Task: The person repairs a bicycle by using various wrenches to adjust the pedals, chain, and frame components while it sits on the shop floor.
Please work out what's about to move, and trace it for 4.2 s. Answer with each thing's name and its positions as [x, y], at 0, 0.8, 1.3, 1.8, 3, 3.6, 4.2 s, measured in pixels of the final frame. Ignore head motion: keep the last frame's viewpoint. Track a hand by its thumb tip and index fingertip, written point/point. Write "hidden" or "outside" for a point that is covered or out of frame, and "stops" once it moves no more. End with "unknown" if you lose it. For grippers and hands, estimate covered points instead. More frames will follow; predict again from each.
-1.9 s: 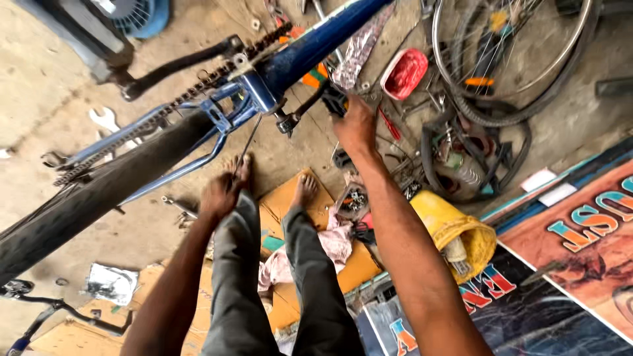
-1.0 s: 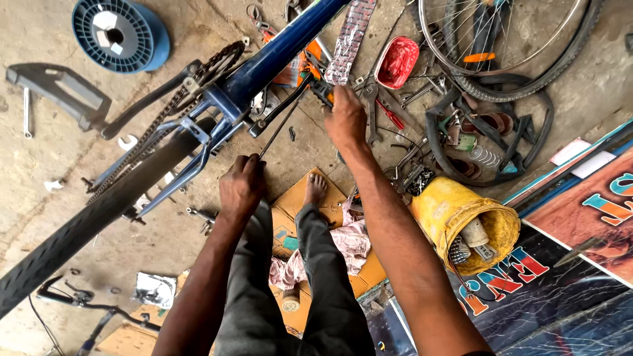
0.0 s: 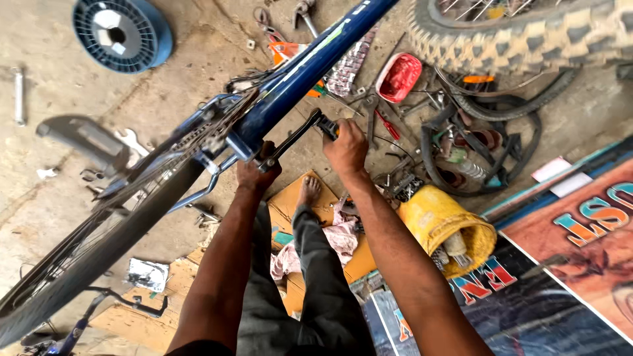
long flat steel pedal wrench: hidden hidden hidden [279, 208] [187, 276] [101, 333] outside
loose black pedal: hidden hidden hidden [346, 157] [382, 289] [272, 257] outside
black pedal with orange reflectors: [328, 128] [334, 129] [319, 133] [315, 131] [315, 131] hidden hidden
left hand: [269, 148]/[270, 155] [282, 123]/[279, 127] [250, 192]/[247, 197] [286, 230]/[286, 237] [199, 304]/[192, 298] [117, 350]/[122, 354] outside
right hand: [326, 129]/[336, 123] [335, 138]/[346, 132] [321, 144]/[334, 127] [345, 167]/[356, 164] [369, 282]/[387, 267] [263, 271]/[275, 240] outside

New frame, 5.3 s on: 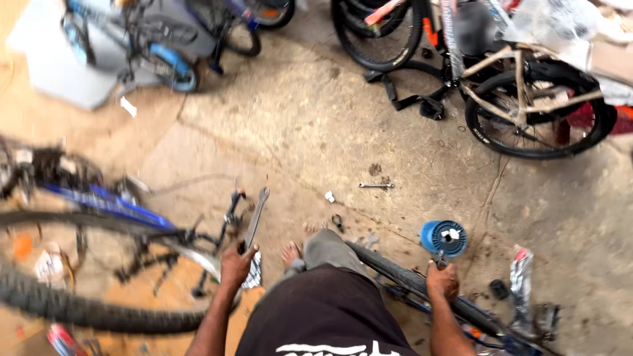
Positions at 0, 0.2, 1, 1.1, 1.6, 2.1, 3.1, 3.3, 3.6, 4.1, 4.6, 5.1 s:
long flat steel pedal wrench: [254, 222] [256, 202] [320, 117] [341, 110] [428, 119] [539, 250] [574, 332] [573, 323] [553, 321] [547, 325] [536, 325] [521, 311]
loose black pedal: [440, 261] [431, 256] [419, 264] [423, 267] [436, 242] [497, 226] [518, 285] [523, 260] [541, 261] [535, 275] [521, 266] [509, 259]
worn dark pedal with crank arm: [514, 302] [514, 302] [514, 302] [514, 302] [514, 302] [514, 302] [514, 302] [514, 302] [514, 302] [514, 302] [512, 300] [492, 290]
left hand: [256, 246]/[245, 242] [256, 228]/[246, 225] [312, 126]/[300, 120] [332, 117]/[321, 111] [416, 115]/[411, 109] [522, 218]/[523, 223] [589, 317]/[591, 319] [601, 317]/[597, 317] [583, 318]/[580, 316] [582, 327]/[577, 325] [565, 332]/[557, 331] [548, 313]/[545, 313]
right hand: [429, 257]/[445, 266] [420, 254]/[433, 264] [410, 261]/[419, 271] [414, 264]/[422, 274] [435, 236]/[434, 250] [505, 228]/[507, 240] [517, 285]/[512, 295] [521, 261]/[513, 271] [529, 261]/[523, 271] [542, 284]/[525, 278] [523, 301]/[515, 293] [497, 290]/[490, 286]

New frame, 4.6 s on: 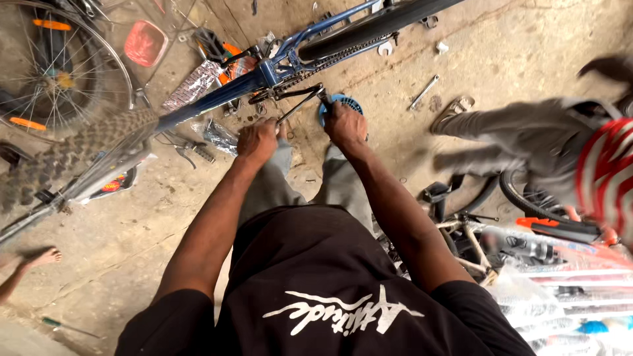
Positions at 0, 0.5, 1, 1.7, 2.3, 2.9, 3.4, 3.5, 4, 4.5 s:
long flat steel pedal wrench: [298, 106] [311, 106] [310, 102] [301, 107] [303, 107] [296, 111] [295, 109] [292, 112] [278, 129] [262, 149]
worn dark pedal with crank arm: [328, 105] [336, 98] [339, 92] [337, 94] [337, 95] [336, 97] [331, 91] [329, 92] [319, 111] [334, 103]
left hand: [277, 129]/[275, 125] [296, 130]/[292, 129] [291, 128]/[286, 132] [285, 132]/[279, 134] [283, 130]/[277, 128] [277, 123]/[272, 122] [278, 115]/[273, 115] [279, 109]/[274, 110] [276, 106]/[266, 112] [255, 174]/[251, 176]
right hand: [325, 114]/[334, 114] [337, 102]/[341, 100] [338, 101]/[341, 101] [335, 109]/[340, 105] [333, 104]/[340, 102] [334, 102]/[341, 99] [327, 98]/[335, 98] [323, 101]/[332, 97] [321, 109]/[331, 92] [331, 119]/[343, 116]

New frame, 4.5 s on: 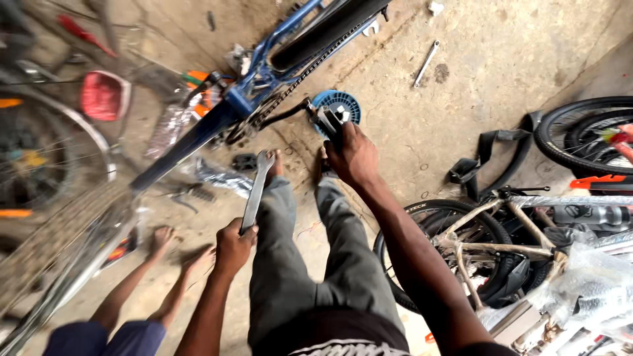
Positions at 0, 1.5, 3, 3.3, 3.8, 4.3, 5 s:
long flat steel pedal wrench: [256, 193] [295, 125] [280, 167] [289, 145] [281, 153] [303, 128] [290, 132]
worn dark pedal with crank arm: [328, 123] [332, 106] [318, 133] [316, 132] [311, 131] [326, 121] [325, 113]
left hand: [254, 225]/[251, 228] [284, 155]/[276, 154] [251, 211]/[248, 204] [261, 185]/[256, 184] [262, 200]/[258, 201] [289, 171]/[287, 173] [271, 165]/[268, 163]
right hand: [330, 142]/[344, 135] [340, 122]/[343, 114] [328, 149]/[334, 143] [328, 145]/[331, 140] [321, 145]/[322, 139] [330, 131]/[333, 128] [335, 120]/[339, 113]

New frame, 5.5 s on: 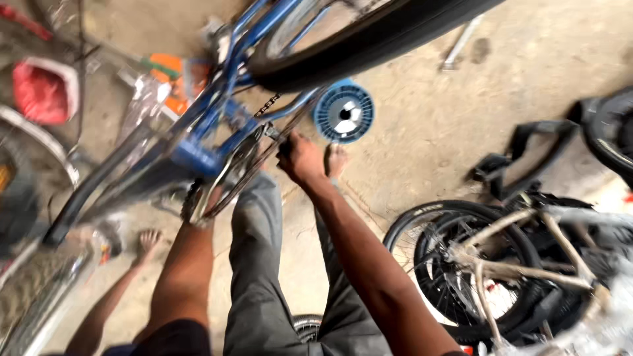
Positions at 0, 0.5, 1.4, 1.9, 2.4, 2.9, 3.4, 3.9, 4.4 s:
long flat steel pedal wrench: [245, 178] [167, 240] [172, 336] [174, 344] [182, 332] [187, 332] [227, 277] [248, 239] [287, 154]
loose black pedal: hidden [230, 249] [265, 275] [297, 298] [295, 287] [296, 281] [322, 271] hidden hidden
worn dark pedal with crank arm: [283, 144] [203, 214] [205, 244] [265, 254] [269, 241] [269, 235] [296, 223] [302, 187] [334, 133]
left hand: [228, 166]/[225, 160] [169, 294]/[161, 297] outside outside outside outside [178, 346]/[181, 318] [214, 294]/[209, 287] [258, 199]/[253, 168]
right hand: [282, 152]/[289, 141] [211, 230]/[217, 215] [215, 260]/[219, 244] [274, 284]/[285, 260] [278, 267]/[294, 250] [278, 264]/[292, 248] [301, 250]/[314, 237] [327, 200]/[324, 185] [333, 148]/[333, 135]

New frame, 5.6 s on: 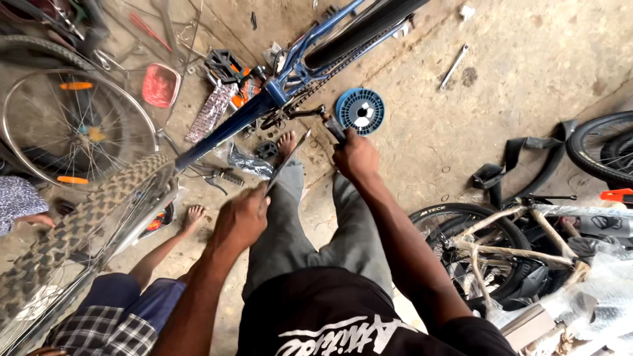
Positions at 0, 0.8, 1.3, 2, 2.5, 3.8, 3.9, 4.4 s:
long flat steel pedal wrench: [285, 163] [314, 138] [302, 142] [318, 130] [312, 128] hidden hidden hidden
worn dark pedal with crank arm: [336, 132] [319, 129] [322, 129] [340, 126] [341, 117] [320, 137] [319, 134] [314, 127]
left hand: [266, 199]/[265, 184] [288, 173]/[285, 173] [274, 175]/[274, 166] [294, 159]/[293, 161] [291, 159]/[287, 153] [285, 122]/[283, 121] [282, 125]/[279, 124] [248, 170]/[243, 175]
right hand: [339, 146]/[345, 140] [334, 144]/[340, 140] [336, 142]/[341, 139] [347, 136]/[349, 128] [345, 133]/[352, 125] [318, 134]/[325, 130] [317, 135]/[323, 132] [345, 137]/[349, 130]

